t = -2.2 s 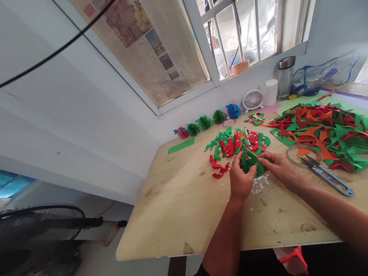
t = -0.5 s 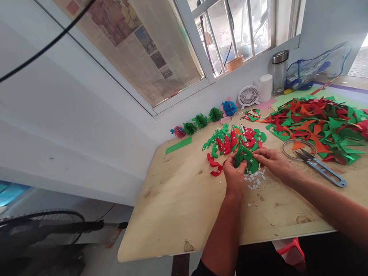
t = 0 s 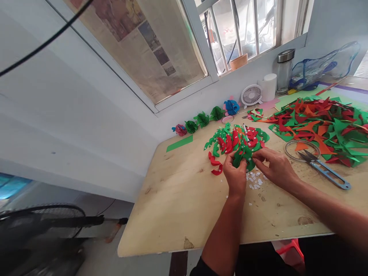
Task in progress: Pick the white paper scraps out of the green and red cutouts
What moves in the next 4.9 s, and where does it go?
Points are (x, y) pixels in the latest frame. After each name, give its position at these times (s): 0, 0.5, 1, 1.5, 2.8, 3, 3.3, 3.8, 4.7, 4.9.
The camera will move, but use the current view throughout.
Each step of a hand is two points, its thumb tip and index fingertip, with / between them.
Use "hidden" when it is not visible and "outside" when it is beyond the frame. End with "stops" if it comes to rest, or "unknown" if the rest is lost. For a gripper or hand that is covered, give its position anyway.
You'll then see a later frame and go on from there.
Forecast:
left hand: (246, 159)/(241, 153) (247, 160)/(242, 152) (249, 161)/(245, 152) (249, 161)/(245, 153) (249, 163)/(247, 153) (247, 162)/(245, 152) (241, 158)/(237, 152) (243, 157)/(237, 152) (242, 154)/(244, 151) (238, 152)/(244, 151)

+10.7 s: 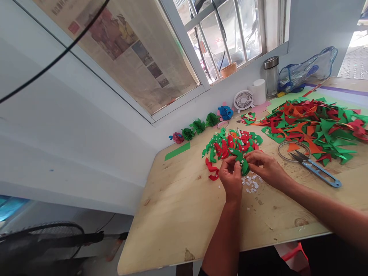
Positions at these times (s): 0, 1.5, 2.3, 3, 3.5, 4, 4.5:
green paper cutout with white tabs: (242, 162) (244, 161) (243, 163) (250, 165) (249, 165) (243, 160) (245, 154)
left hand: (239, 162)/(237, 159) (241, 162)/(237, 159) (247, 161)/(239, 162) (257, 166)/(247, 164) (259, 166)/(256, 169) (246, 161)/(245, 161) (244, 160)/(240, 158)
right hand: (245, 164)/(246, 167) (246, 163)/(250, 160) (245, 160)/(246, 160) (247, 160)/(251, 163) (247, 158)/(251, 161) (245, 160)/(245, 163) (248, 159)/(250, 161)

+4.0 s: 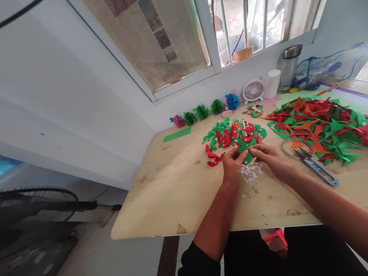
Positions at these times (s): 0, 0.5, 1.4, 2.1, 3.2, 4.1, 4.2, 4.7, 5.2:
green paper cutout with white tabs: (247, 150) (250, 145) (251, 143) (252, 144) (252, 141) stops
right hand: (249, 150)/(248, 154) (253, 150)/(254, 152) (255, 146)/(253, 149) (256, 146)/(256, 149) (254, 147)/(253, 150) (255, 147)/(254, 148) stops

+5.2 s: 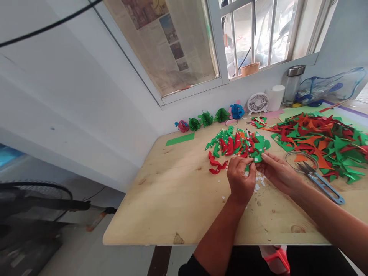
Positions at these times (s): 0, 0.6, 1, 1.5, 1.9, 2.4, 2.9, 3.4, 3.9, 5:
green paper cutout with white tabs: (258, 150) (258, 150) (258, 150) (260, 149) (260, 148) (260, 149) (257, 153) (255, 153) (248, 158) (254, 166)
left hand: (252, 164)/(255, 161) (251, 164)/(252, 162) (250, 164)/(252, 164) (255, 169)/(256, 173) (250, 163)/(252, 168) (254, 163)/(253, 167) (253, 160)/(252, 162) (252, 161)/(250, 163) (245, 157)/(244, 156) (250, 163)/(252, 158)
right hand: (261, 155)/(260, 157) (261, 156)/(258, 158) (261, 156)/(259, 159) (264, 152)/(264, 157) (263, 153)/(262, 159) (262, 154)/(260, 160) (259, 156)/(259, 166) (258, 157)/(259, 166) (251, 166)/(255, 175) (255, 164)/(252, 165)

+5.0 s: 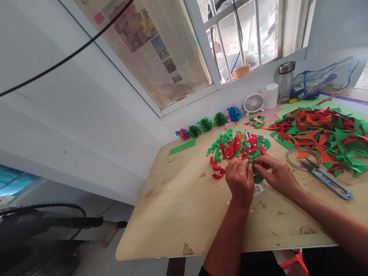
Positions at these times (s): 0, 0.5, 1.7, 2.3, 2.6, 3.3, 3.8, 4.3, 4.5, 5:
left hand: (250, 165)/(251, 160) (249, 165)/(250, 162) (249, 165)/(251, 163) (248, 166)/(251, 163) (246, 164)/(248, 162) (249, 164)/(250, 166) (246, 163)/(247, 168) (251, 162)/(254, 162) (256, 165)/(256, 161) (241, 158)/(248, 166)
right hand: (255, 166)/(253, 166) (256, 166)/(252, 165) (255, 167)/(252, 165) (255, 167)/(252, 167) (255, 167)/(252, 167) (255, 166)/(252, 167) (257, 161)/(256, 164) (258, 158)/(259, 158) stops

